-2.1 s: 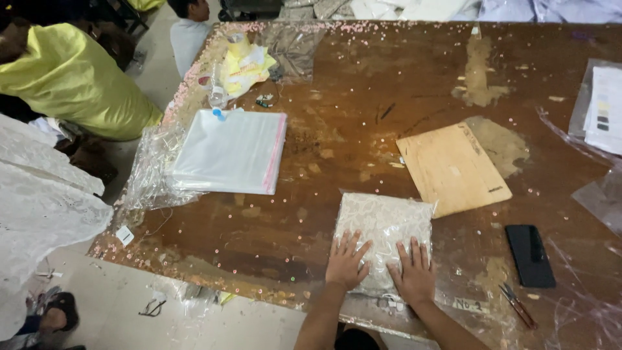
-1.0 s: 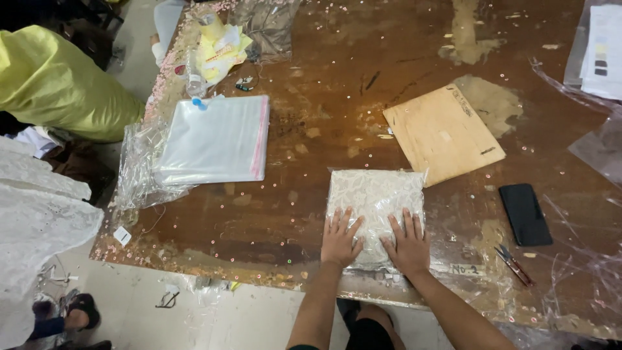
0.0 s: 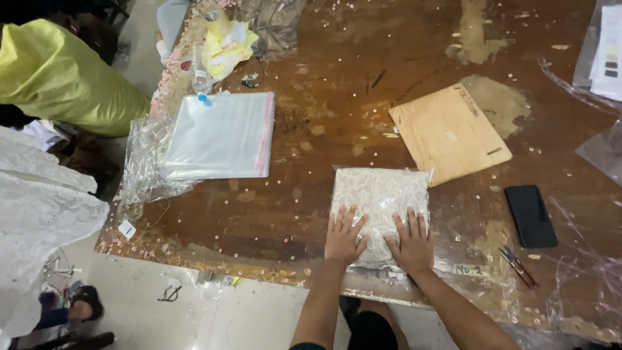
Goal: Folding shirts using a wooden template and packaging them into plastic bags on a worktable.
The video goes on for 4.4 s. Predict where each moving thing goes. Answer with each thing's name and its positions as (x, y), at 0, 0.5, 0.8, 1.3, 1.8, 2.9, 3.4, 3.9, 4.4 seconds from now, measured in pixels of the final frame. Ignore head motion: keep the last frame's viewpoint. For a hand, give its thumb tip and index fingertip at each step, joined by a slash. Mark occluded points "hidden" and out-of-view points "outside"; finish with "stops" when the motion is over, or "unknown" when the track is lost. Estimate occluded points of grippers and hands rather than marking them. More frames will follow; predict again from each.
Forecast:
cream patterned shirt in clear plastic bag: (380, 218) (380, 218) (380, 218) (380, 218) (380, 218) (376, 237) (373, 241) outside hidden
left hand: (367, 237)/(368, 216) (367, 239)/(368, 218) (367, 239)/(369, 217) (368, 236)/(368, 215) (366, 234)/(365, 212) (407, 281)/(399, 257) (378, 262)/(381, 253) (370, 226)/(364, 205) (357, 225)/(364, 211)
right hand: (386, 239)/(395, 217) (387, 240)/(396, 218) (388, 239)/(396, 217) (387, 238)/(396, 215) (385, 235)/(395, 212) (351, 211)/(355, 208) (328, 213)/(336, 205) (395, 33)/(396, 31) (370, 233)/(373, 219)

